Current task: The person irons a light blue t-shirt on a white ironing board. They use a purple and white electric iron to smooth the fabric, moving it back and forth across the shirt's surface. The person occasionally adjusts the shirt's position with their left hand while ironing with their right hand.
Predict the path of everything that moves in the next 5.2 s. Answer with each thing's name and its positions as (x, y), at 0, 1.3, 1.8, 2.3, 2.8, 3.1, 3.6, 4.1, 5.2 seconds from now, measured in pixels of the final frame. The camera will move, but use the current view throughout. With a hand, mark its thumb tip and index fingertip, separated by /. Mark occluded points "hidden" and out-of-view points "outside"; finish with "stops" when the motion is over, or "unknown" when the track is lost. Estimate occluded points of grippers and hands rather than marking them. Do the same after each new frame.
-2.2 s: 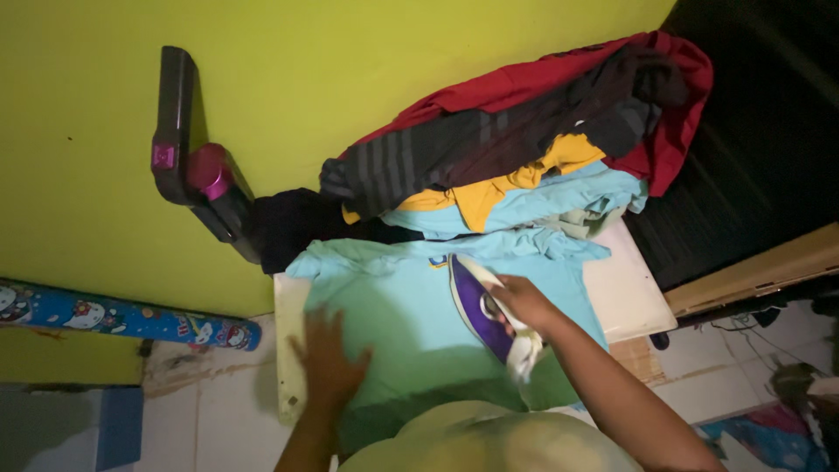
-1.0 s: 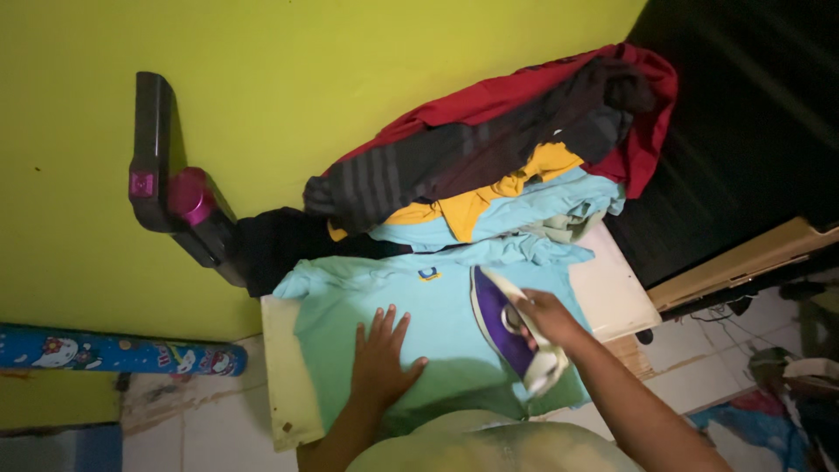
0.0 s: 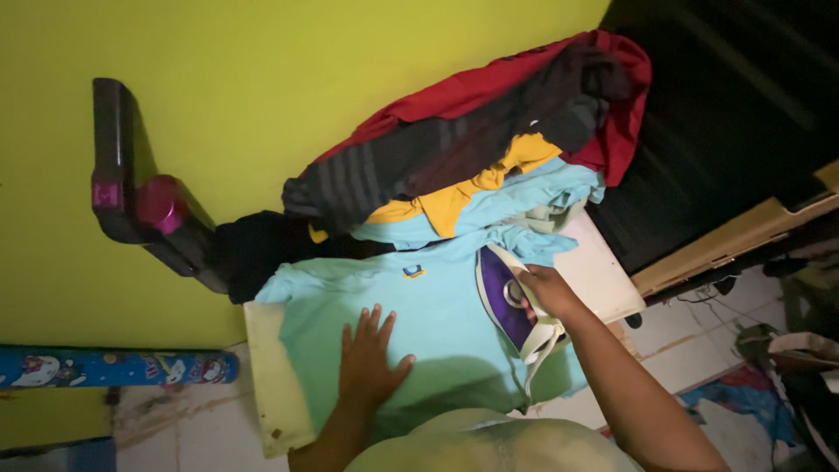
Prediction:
purple and white electric iron: (513, 302) (574, 322) (527, 339) (431, 316) (392, 360) (363, 352) (348, 373) (348, 383) (377, 371)
left hand: (411, 359)/(390, 314) (410, 360)/(391, 314) (404, 358)/(384, 314) (352, 384)/(333, 344) (327, 410)/(304, 361) (330, 417)/(308, 362) (332, 414)/(307, 362) (333, 415)/(309, 364) (339, 410)/(318, 358)
right hand: (517, 272)/(512, 282) (583, 290)/(577, 296) (537, 314)/(526, 312) (423, 291)/(427, 304) (382, 339)/(383, 345) (350, 330)/(354, 339) (332, 347)/(338, 358) (333, 356)/(337, 367) (365, 347)/(372, 357)

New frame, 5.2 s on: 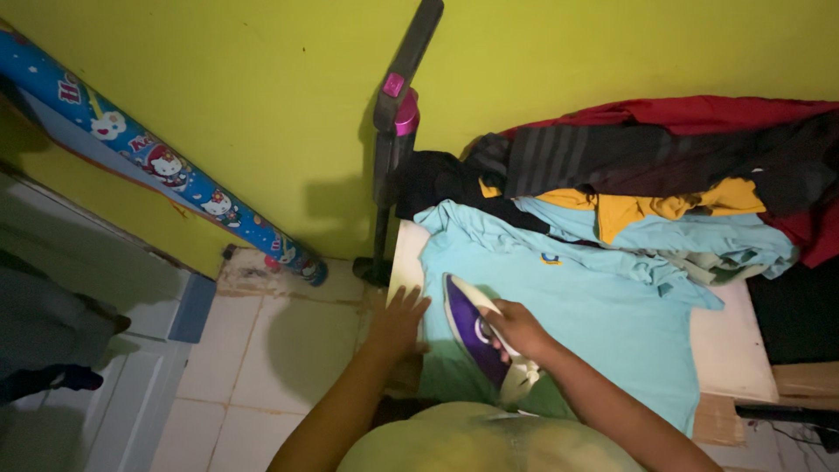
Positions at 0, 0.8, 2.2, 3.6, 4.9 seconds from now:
purple and white electric iron: (484, 334) (516, 304) (516, 314) (487, 312) (471, 316)
left hand: (427, 350)/(427, 297) (423, 357)/(423, 297) (423, 359)/(421, 292) (422, 359)/(420, 299) (422, 356)/(413, 284)
right hand: (483, 309)/(483, 321) (519, 280)/(520, 275) (518, 293)/(513, 293) (486, 289)/(484, 301) (469, 293)/(467, 301)

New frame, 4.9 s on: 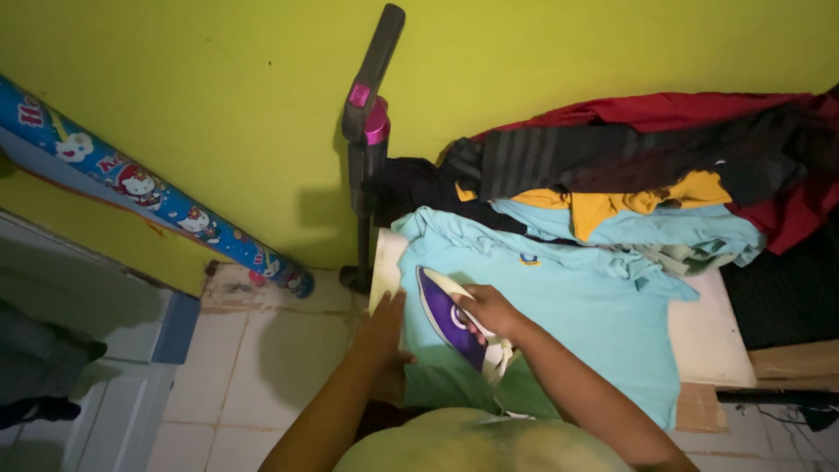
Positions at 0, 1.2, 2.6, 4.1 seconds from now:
purple and white electric iron: (459, 321) (479, 357) (508, 362) (527, 354)
left hand: (412, 365)/(399, 291) (417, 364)/(402, 287) (412, 364)/(420, 301) (450, 319)/(440, 285)
right hand: (456, 299)/(454, 306) (477, 345)/(471, 335) (504, 343)/(506, 352) (523, 331)/(520, 340)

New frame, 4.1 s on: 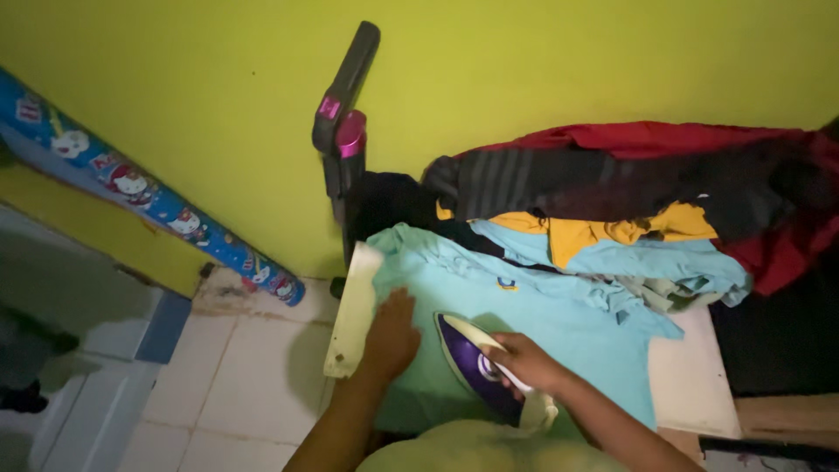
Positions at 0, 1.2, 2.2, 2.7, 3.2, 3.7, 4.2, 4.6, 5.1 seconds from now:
purple and white electric iron: (488, 368) (488, 326) (514, 357) (513, 327) (505, 385) (457, 317) (453, 372) (431, 318) (440, 376)
left hand: (416, 331)/(408, 298) (420, 334)/(414, 298) (418, 334)/(412, 298) (417, 334)/(412, 298) (413, 330)/(401, 291) (402, 327)/(376, 286) (371, 321)/(366, 289) (360, 349)/(362, 317) (357, 348)/(364, 315)
right hand: (483, 345)/(482, 354) (485, 302)/(481, 306) (516, 341)/(507, 336) (515, 302)/(507, 304) (506, 374)/(499, 373) (451, 295)/(451, 306) (450, 364)/(449, 367) (422, 299)/(426, 310) (436, 367)/(438, 371)

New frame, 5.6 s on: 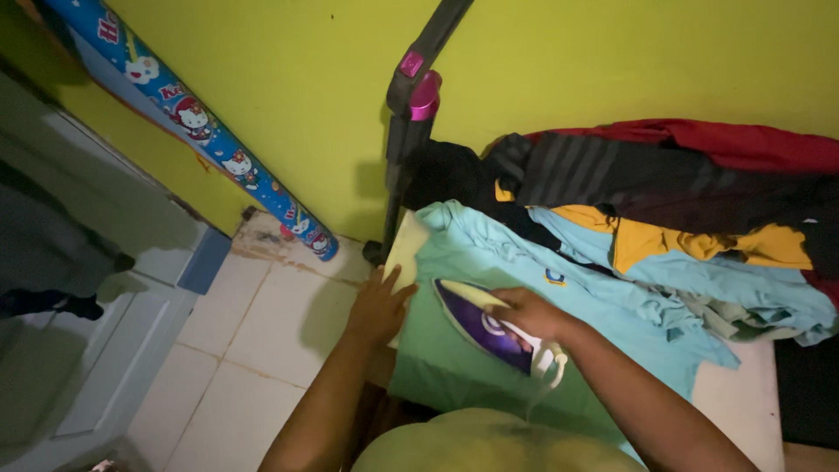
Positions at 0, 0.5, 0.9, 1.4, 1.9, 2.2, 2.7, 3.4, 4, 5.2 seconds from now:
purple and white electric iron: (493, 325) (484, 354) (478, 352) (491, 329) (491, 356) (496, 305) (495, 365) (508, 326) (520, 351) (523, 313)
left hand: (403, 306)/(415, 285) (399, 304)/(415, 283) (400, 300)/(415, 283) (399, 303)/(415, 284) (404, 305)/(416, 283) (414, 315)/(414, 285) (416, 315)/(415, 286) (418, 314)/(416, 282) (434, 303)/(440, 270) (435, 302)/(441, 270)
right hand: (490, 311)/(482, 306) (482, 344)/(475, 339) (477, 345)/(469, 336) (486, 314)/(479, 307) (489, 346)/(477, 330) (493, 285)/(490, 290) (494, 359)/(486, 359) (504, 308)/(498, 304) (517, 339)/(508, 328) (523, 291)/(518, 299)

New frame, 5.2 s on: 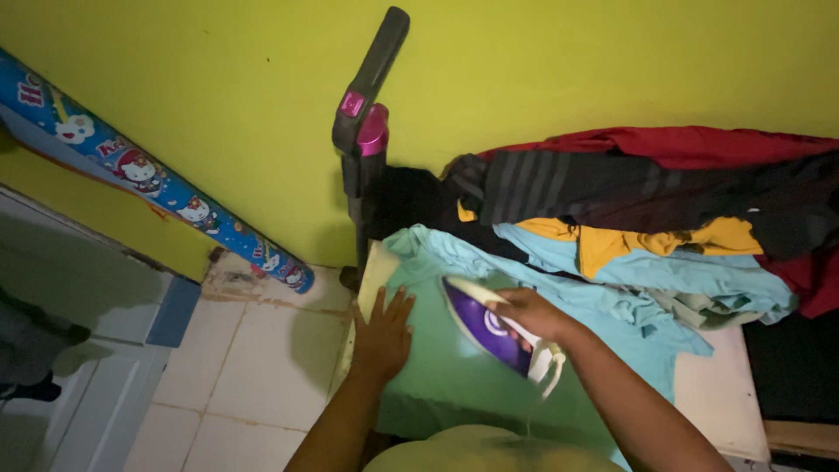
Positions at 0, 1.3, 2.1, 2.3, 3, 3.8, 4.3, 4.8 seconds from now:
purple and white electric iron: (496, 326) (494, 391) (513, 317) (525, 359) (520, 339) (569, 356) (501, 337) (577, 356)
right hand: (493, 305)/(489, 313) (490, 384)/(482, 378) (509, 299)/(506, 304) (523, 342)/(518, 339) (520, 316)/(514, 322) (581, 331)/(569, 336) (499, 310)/(495, 322) (587, 330)/(576, 340)

